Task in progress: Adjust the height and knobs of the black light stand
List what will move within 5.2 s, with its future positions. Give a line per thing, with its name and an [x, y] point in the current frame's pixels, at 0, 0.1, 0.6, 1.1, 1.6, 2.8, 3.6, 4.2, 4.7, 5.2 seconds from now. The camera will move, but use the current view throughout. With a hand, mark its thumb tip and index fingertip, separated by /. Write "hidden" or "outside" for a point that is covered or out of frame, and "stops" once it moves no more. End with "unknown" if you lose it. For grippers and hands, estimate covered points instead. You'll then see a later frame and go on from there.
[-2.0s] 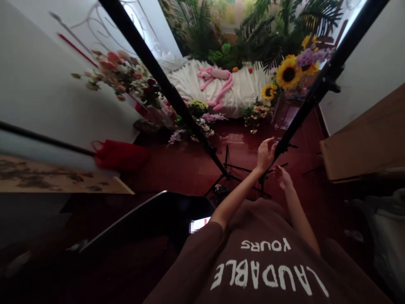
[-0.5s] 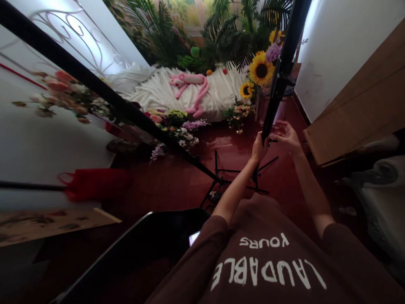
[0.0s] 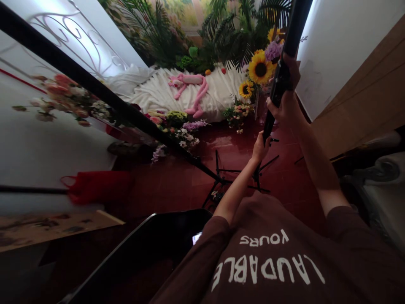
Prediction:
black light stand: [270, 118] [270, 119] [270, 121] [270, 122] [269, 123] [266, 141] stops
black light stand: [168, 142] [168, 142] [168, 142] [168, 142] [168, 142] [168, 142] [159, 144] [150, 143] [150, 142] [146, 144]
left hand: [269, 137]/[267, 132] [270, 137]/[267, 132] [269, 138]/[267, 131] [270, 138]/[268, 132] [269, 138]/[267, 132] [188, 168]/[187, 164] [187, 151]/[188, 150] stops
right hand: [262, 101]/[265, 87] [262, 107]/[266, 92] [260, 135]/[264, 113] [272, 147]/[276, 129] [275, 135]/[277, 131] [258, 167]/[257, 168] [203, 159]/[200, 164] [196, 157]/[201, 158] [195, 158]/[199, 157] [186, 155]/[191, 162]

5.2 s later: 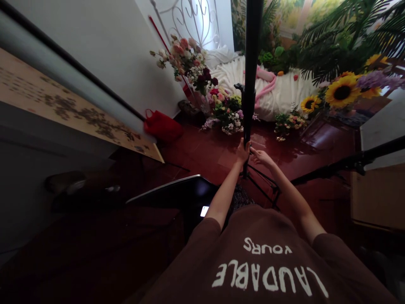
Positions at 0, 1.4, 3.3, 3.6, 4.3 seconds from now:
black light stand: [323, 171] [323, 171] [323, 171] [323, 171] [344, 155]
black light stand: [247, 127] [248, 127] [247, 130] [251, 132] [263, 138]
right hand: [250, 145]/[250, 152] [240, 125]/[245, 110] [258, 155]/[261, 144] [289, 180]/[290, 178] [353, 173]/[335, 177]

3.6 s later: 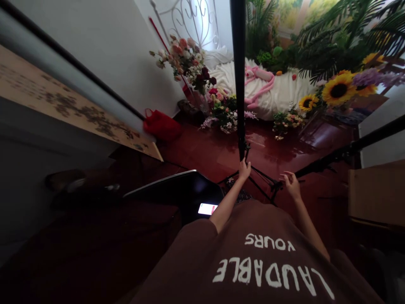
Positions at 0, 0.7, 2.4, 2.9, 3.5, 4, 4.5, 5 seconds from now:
black light stand: [318, 165] [341, 150] [355, 143] [349, 148] [340, 150] [336, 149] [317, 166] [317, 166]
right hand: [284, 175]/[285, 173] [345, 166]/[328, 171] [343, 137]/[344, 136] [369, 121]/[374, 121] [333, 176]/[340, 168] [335, 163]/[334, 163] [313, 175]/[312, 179] [257, 157]/[258, 157]

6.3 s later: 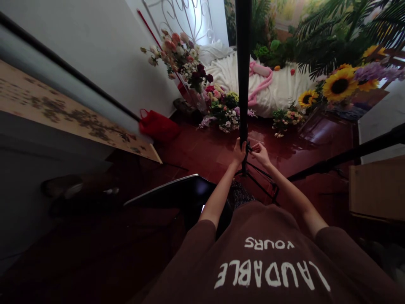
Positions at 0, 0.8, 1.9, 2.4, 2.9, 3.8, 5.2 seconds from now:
black light stand: [318, 167] [318, 167] [318, 167] [318, 167] [318, 167] [318, 167] [343, 149]
left hand: [246, 141]/[244, 140] [246, 141]/[244, 137] [246, 141]/[243, 137] [246, 140]/[244, 138] [246, 141]/[245, 138] [313, 166]/[312, 159] [334, 165]/[332, 159]
right hand: [249, 151]/[253, 149] [232, 132]/[241, 134] [250, 156]/[252, 148] [249, 146]/[249, 148] [253, 154]/[253, 151] [327, 176]/[319, 178] [380, 156]/outside

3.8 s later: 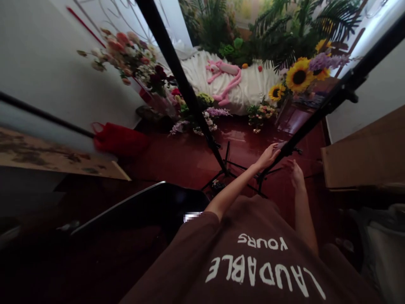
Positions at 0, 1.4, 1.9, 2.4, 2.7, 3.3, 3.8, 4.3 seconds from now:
black light stand: [296, 139] [301, 130] [302, 129] [303, 129] [301, 132] [300, 134] [299, 133] [290, 147]
left hand: [280, 151]/[279, 144] [295, 146]/[294, 141] [294, 147]/[293, 141] [293, 147]/[292, 140] [292, 147]/[291, 139] [294, 147]/[292, 141] [294, 147]/[292, 141] [244, 159]/[246, 163]
right hand: [293, 158]/[288, 161] [317, 127]/[350, 103] unknown

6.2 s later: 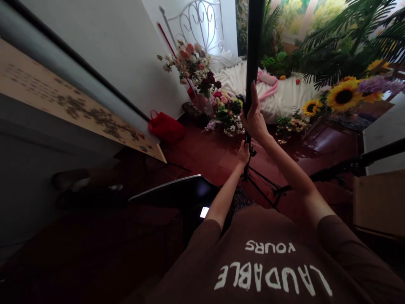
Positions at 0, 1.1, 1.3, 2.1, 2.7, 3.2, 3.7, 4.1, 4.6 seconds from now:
black light stand: [325, 174] [325, 174] [325, 174] [325, 174] [325, 174] [325, 174] [325, 174] [325, 174] [340, 159]
black light stand: [249, 127] [247, 131] [248, 131] [248, 138] [248, 137] [248, 136] [248, 137] [251, 140] [251, 140]
right hand: [240, 109]/[248, 85] [239, 136]/[244, 119] [251, 152]/[248, 137] [256, 159]/[256, 150] [255, 154]/[255, 151] [251, 151]/[254, 157] [266, 169]/[263, 171] [299, 194]/[297, 193] [341, 186]/[338, 178]

